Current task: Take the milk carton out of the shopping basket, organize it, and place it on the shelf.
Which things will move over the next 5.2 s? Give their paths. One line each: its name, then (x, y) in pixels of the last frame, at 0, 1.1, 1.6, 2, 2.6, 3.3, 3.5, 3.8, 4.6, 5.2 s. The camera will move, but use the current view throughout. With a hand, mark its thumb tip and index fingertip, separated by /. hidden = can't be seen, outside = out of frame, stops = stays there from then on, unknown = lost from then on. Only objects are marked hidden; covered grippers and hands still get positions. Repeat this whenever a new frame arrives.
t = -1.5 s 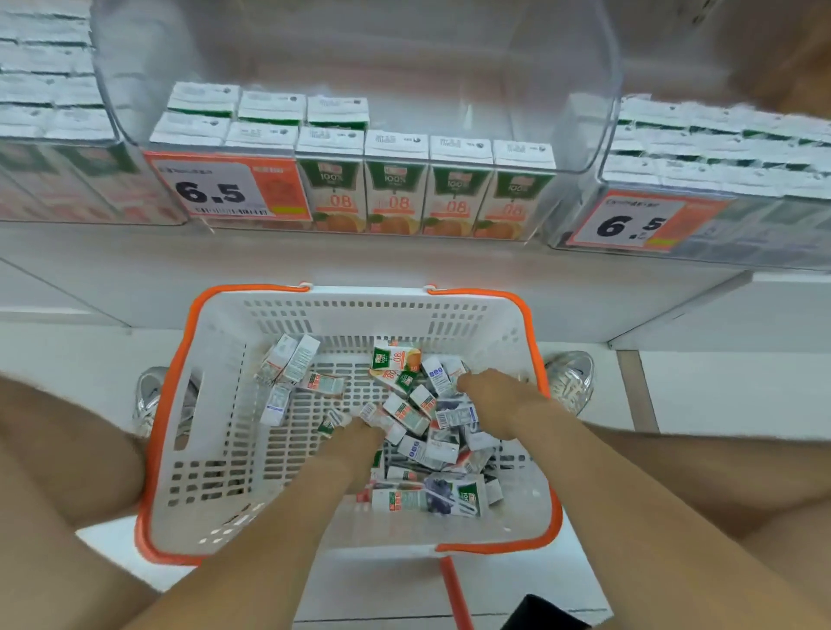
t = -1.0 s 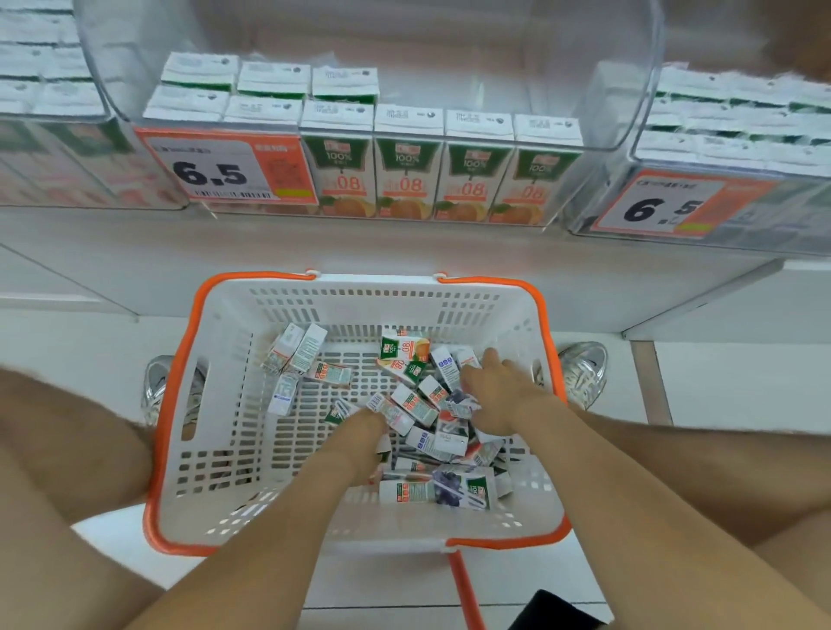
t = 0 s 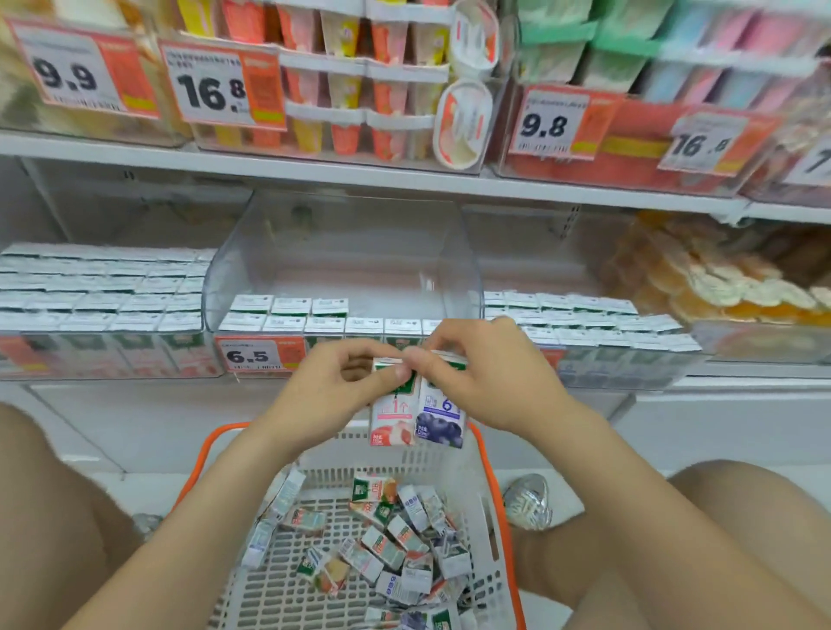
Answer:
pink peach drink carton: (393, 405) (558, 302) (450, 304) (298, 284) (69, 226) (34, 236) (35, 235) (42, 237) stops
purple grape drink carton: (441, 405) hidden hidden hidden hidden hidden hidden hidden (528, 294) hidden
orange drink carton: (373, 487) (373, 487) (373, 487) (373, 487) hidden hidden hidden hidden hidden (357, 508)
left hand: (408, 366)/(411, 355) (564, 286)/(566, 273) (460, 252)/(439, 263) (259, 216)/(276, 240) (89, 297)/(47, 263) (70, 305)/(17, 268) (75, 300)/(14, 264) (54, 294)/(17, 271) (220, 511)/(230, 515) (266, 526)/(272, 473)
right hand: (408, 348)/(432, 357) (661, 315)/(652, 320) (473, 266)/(458, 264) (313, 273)/(314, 255) (70, 238)/(74, 208) (43, 234)/(49, 241) (54, 236)/(47, 228) (26, 226)/(2, 218) (344, 481)/(334, 476) (381, 526)/(360, 485)

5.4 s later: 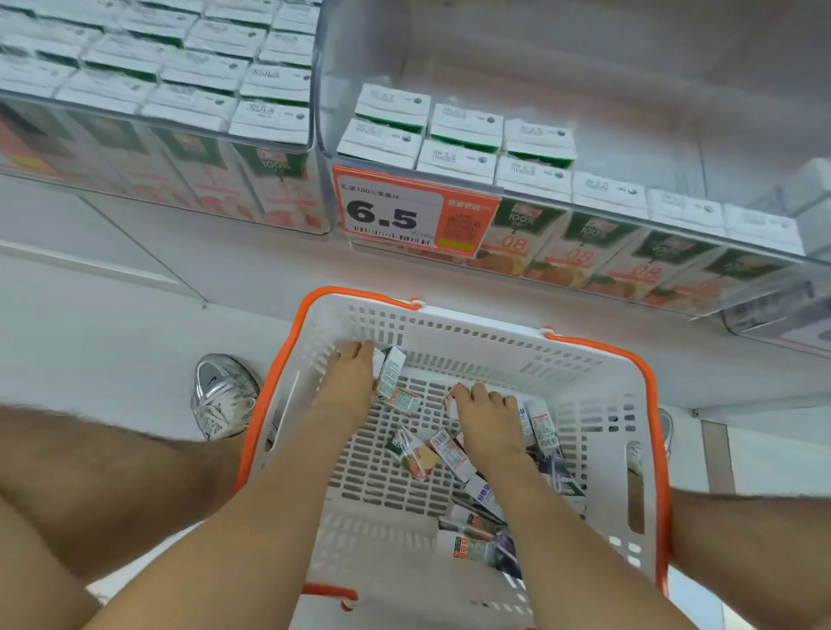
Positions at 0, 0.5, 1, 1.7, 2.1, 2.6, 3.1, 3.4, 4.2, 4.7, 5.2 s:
orange drink carton: (453, 405) (447, 390) (465, 385) (711, 64) (605, 154) hidden hidden hidden (611, 158) stops
orange drink carton: (375, 362) (393, 381) (407, 387) (588, 109) (548, 87) (558, 107) (507, 68) (571, 68) (671, 171) (683, 173) (683, 173)
left hand: (358, 387)/(366, 342) (407, 357)/(382, 349) (442, 364)/(389, 328) outside outside outside/(568, 35) (478, 4)/outside outside (576, 240)/(597, 132) (588, 379)/(603, 366) (467, 510)/(465, 498)
right hand: (477, 432)/(461, 390) (451, 369)/(440, 351) (453, 340)/(438, 334) (709, 77)/outside (624, 140)/(581, 124) outside outside outside (700, 168)/(642, 144) (667, 424)/(669, 444) (601, 549)/(577, 525)

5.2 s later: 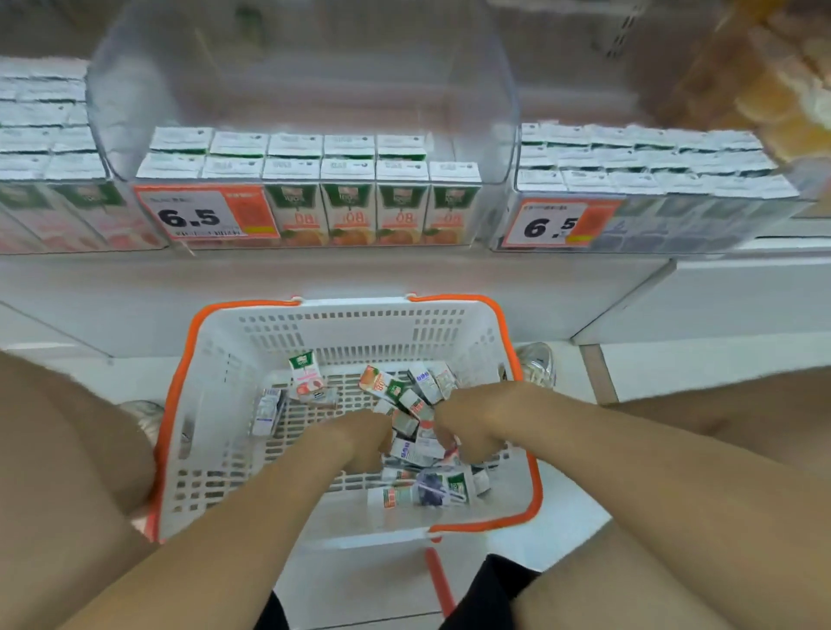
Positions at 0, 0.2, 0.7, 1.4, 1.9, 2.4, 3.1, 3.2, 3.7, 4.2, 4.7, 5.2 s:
orange drink carton: hidden hidden (391, 477) (339, 304) (325, 267) (477, 110) (438, 97) (438, 102) (420, 105) (445, 64) (449, 109) (452, 144)
purple grape drink carton: (444, 488) (444, 488) (442, 476) (419, 310) (415, 260) (614, 92) (515, 109) (515, 111) hidden hidden hidden (527, 100)
left hand: (374, 459)/(375, 452) (385, 490)/(384, 478) (381, 492)/(378, 455) (356, 311)/(342, 270) (374, 203)/(320, 242) (535, 14)/(494, 66) (494, 73)/(474, 53) (484, 81)/(470, 43) (413, 81)/(415, 32) (327, 118)/(345, 102) (360, 183)/(374, 130) (309, 333)/(299, 339)
right hand: (469, 445)/(456, 438) (472, 469)/(454, 464) (444, 466)/(443, 449) (424, 291)/(424, 293) (389, 208)/(417, 228) outside/(615, 54) (513, 96)/(507, 114) (532, 104)/(500, 112) outside/(424, 14) (446, 1)/outside (473, 137)/(461, 129) (347, 316)/(369, 318)

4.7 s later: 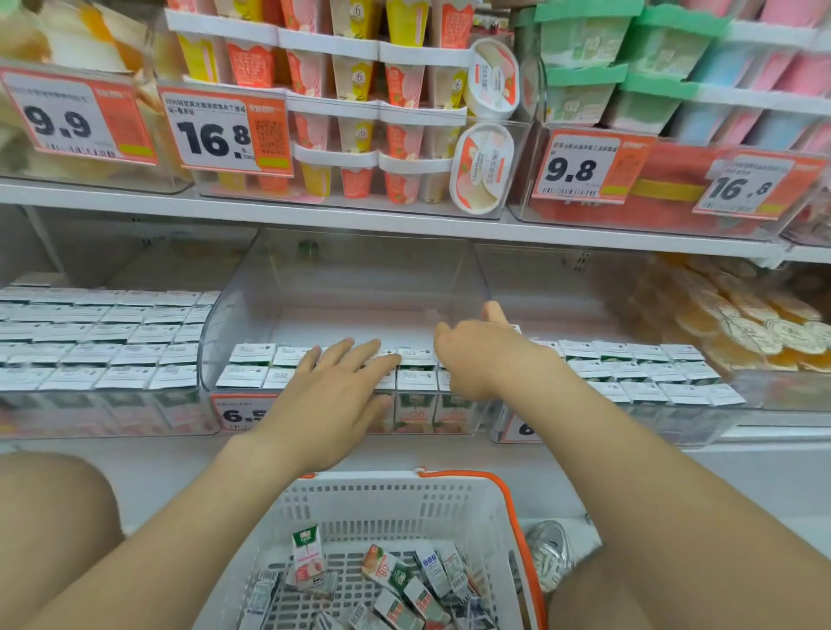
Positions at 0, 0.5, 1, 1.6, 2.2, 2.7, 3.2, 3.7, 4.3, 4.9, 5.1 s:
orange drink carton: (454, 340) (457, 359) stops
pink peach drink carton: (308, 553) (308, 553) (308, 553) (315, 550) (343, 524) (337, 503) (345, 462) (294, 394) (71, 269) (74, 274) (75, 276)
purple grape drink carton: (260, 600) (260, 600) (260, 600) (255, 597) (285, 563) (275, 538) (280, 457) (177, 388) outside outside outside
left hand: (385, 394)/(397, 353) (325, 518)/(315, 525) outside/(274, 590) outside/(258, 594) (270, 530)/(263, 552) (279, 485)/(286, 481) (289, 437)/(292, 436) (200, 357)/(159, 354) outside outside outside
right hand: (471, 360)/(462, 353) (365, 511)/(384, 512) (367, 588)/(358, 578) (331, 600)/(304, 572) (341, 516)/(363, 512) (271, 538)/(311, 492) (297, 455)/(316, 437) (294, 369)/(294, 388) (59, 278)/(67, 250) (68, 275)/(72, 274) (67, 263)/(48, 259)

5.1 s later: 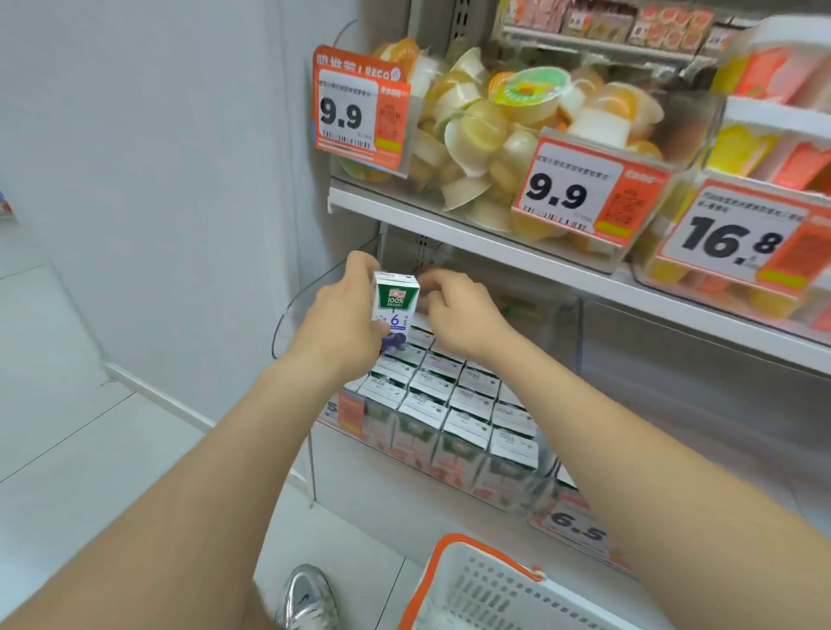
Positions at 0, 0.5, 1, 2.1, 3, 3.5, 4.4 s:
purple grape drink carton: (393, 312) (664, 407) outside outside stops
left hand: (378, 319)/(378, 279) (656, 386)/(633, 372) outside outside outside outside outside
right hand: (438, 296)/(416, 284) (696, 383)/(670, 379) outside outside outside outside outside

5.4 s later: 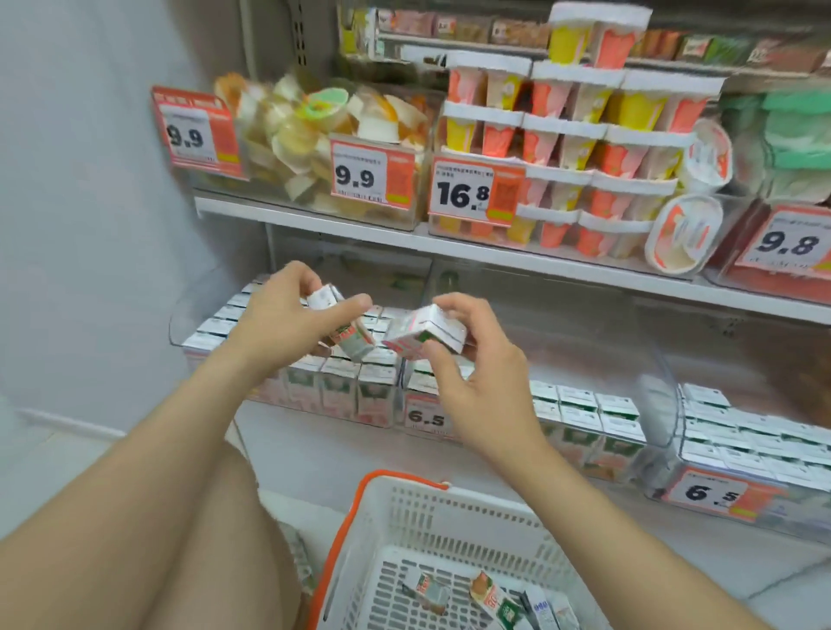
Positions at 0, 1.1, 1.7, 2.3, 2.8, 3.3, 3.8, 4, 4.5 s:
pink peach drink carton: (425, 331) hidden (325, 291) (325, 291) (325, 291) (325, 291) hidden hidden hidden
orange drink carton: (341, 322) (282, 287) (446, 323) (475, 322) (432, 352) (437, 353) (437, 353) (437, 353) hidden
left hand: (369, 302)/(322, 302) (296, 306)/(265, 288) (474, 322)/(431, 311) (413, 319)/(412, 310) (410, 340)/(412, 324) (482, 457)/(492, 449) (458, 595)/(463, 597) (449, 623)/(459, 615) (403, 626)/(426, 584)
right hand: (431, 345)/(434, 307) (324, 290)/(321, 279) (477, 322)/(448, 315) (482, 320)/(486, 307) (444, 347)/(439, 357) (518, 460)/(520, 462) (600, 617)/(598, 629) outside outside

